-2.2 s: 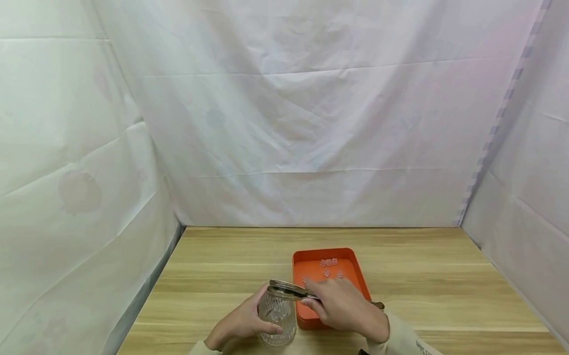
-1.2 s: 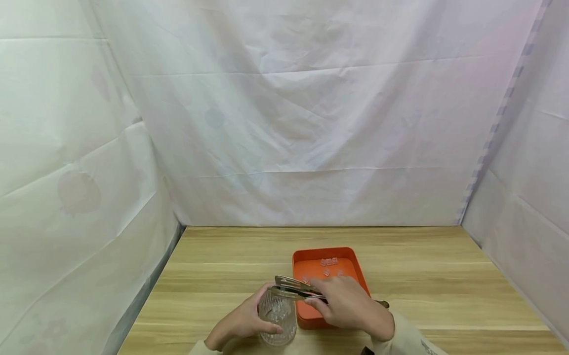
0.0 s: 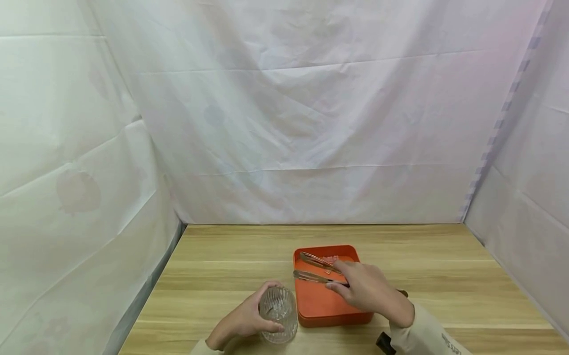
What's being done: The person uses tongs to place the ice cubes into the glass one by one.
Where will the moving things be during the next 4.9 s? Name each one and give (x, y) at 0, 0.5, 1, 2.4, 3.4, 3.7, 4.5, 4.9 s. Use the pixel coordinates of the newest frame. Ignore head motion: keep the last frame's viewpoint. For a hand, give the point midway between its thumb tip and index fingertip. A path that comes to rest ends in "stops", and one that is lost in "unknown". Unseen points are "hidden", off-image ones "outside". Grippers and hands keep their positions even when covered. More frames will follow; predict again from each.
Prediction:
clear ice cube: (306, 278) (306, 278) (306, 278) (307, 276) (306, 275) (305, 271) (306, 265) (306, 266)
right hand: (327, 278) (337, 275) (332, 277) (331, 289) (329, 286) (332, 286) (339, 286) (341, 288)

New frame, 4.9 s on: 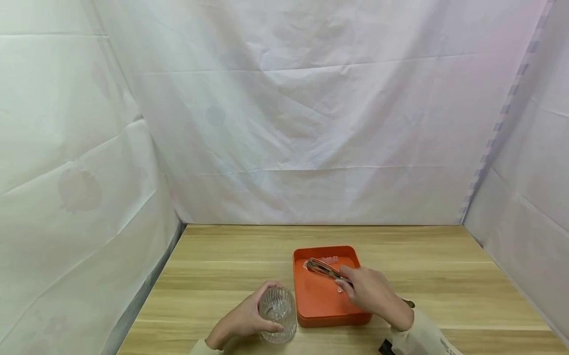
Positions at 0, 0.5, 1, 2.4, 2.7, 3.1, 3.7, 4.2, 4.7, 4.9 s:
metal tongs: (339, 276) (339, 279) (339, 280) (323, 283) (317, 284) (311, 286) stops
clear ice cube: (307, 265) (305, 267) (303, 268) (290, 276) (284, 279) (278, 281) (274, 283) (274, 284) (275, 285) hidden
right hand: (341, 288) (341, 290) (339, 292) (325, 296) (318, 298) (313, 299) (311, 301) stops

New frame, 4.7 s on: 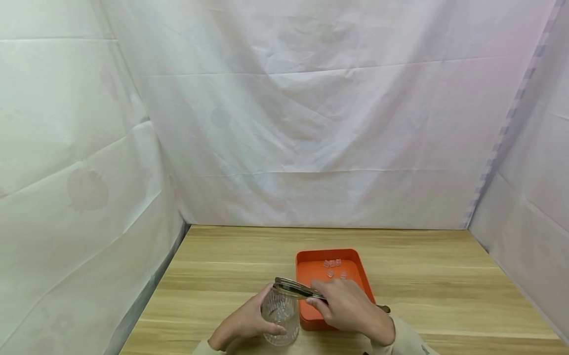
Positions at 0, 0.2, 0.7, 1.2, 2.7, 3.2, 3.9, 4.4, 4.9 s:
metal tongs: (310, 293) (312, 292) (324, 288) (340, 285) (360, 286) (361, 287) (360, 289) (358, 284) (355, 278)
clear ice cube: hidden hidden hidden hidden (342, 292) (342, 292) (340, 286) (335, 277) (330, 270)
right hand: (313, 306) (313, 306) (321, 298) (335, 298) (364, 298) (366, 298) (366, 298) (362, 295) (360, 292)

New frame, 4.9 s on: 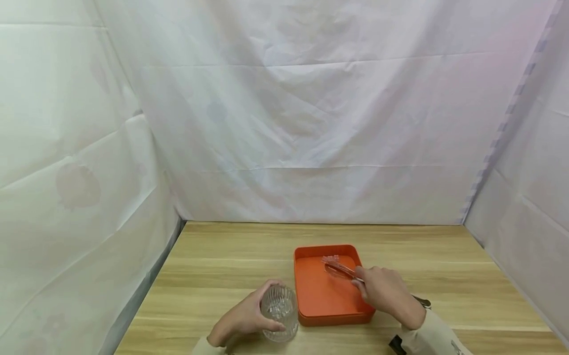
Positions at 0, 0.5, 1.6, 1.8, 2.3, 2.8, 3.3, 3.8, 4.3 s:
metal tongs: (354, 275) (355, 275) (354, 272) (353, 271) (353, 269) (345, 267) (323, 276) (311, 282) (308, 286)
clear ice cube: (329, 267) (328, 265) (324, 262) (323, 260) (321, 258) (313, 256) (290, 269) (277, 277) (275, 281)
right hand: (358, 288) (358, 287) (357, 284) (356, 283) (356, 282) (346, 279) (323, 287) (313, 295) (310, 298)

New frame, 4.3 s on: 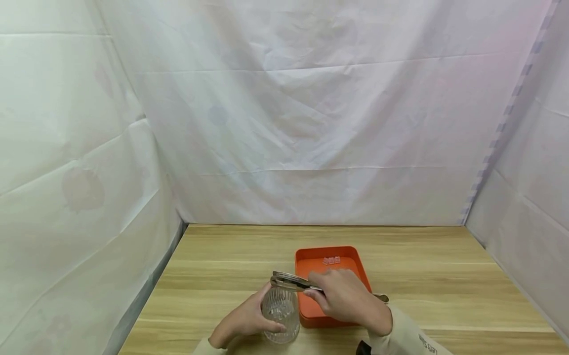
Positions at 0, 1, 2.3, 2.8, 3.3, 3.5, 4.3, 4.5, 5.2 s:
metal tongs: (309, 286) (312, 290) (357, 265) (359, 266) (356, 270) (355, 272) (353, 273) (353, 273) (353, 267)
clear ice cube: (329, 271) (329, 271) (329, 271) (329, 271) (329, 271) (329, 271) (329, 268) (329, 267) (328, 257)
right hand: (311, 298) (310, 298) (357, 273) (358, 275) (361, 282) (361, 285) (357, 283) (357, 284) (358, 277)

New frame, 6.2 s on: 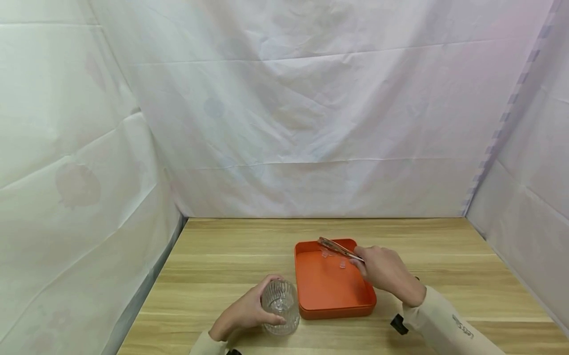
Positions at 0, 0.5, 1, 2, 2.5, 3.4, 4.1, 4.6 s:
metal tongs: (351, 255) (349, 256) (343, 260) (321, 273) (310, 277) (308, 283) (309, 279) (320, 271)
clear ice cube: (322, 243) (317, 244) (310, 248) (287, 265) (276, 271) hidden hidden hidden
right hand: (357, 267) (355, 269) (348, 274) (328, 287) (318, 291) (312, 295) (310, 287) (318, 273)

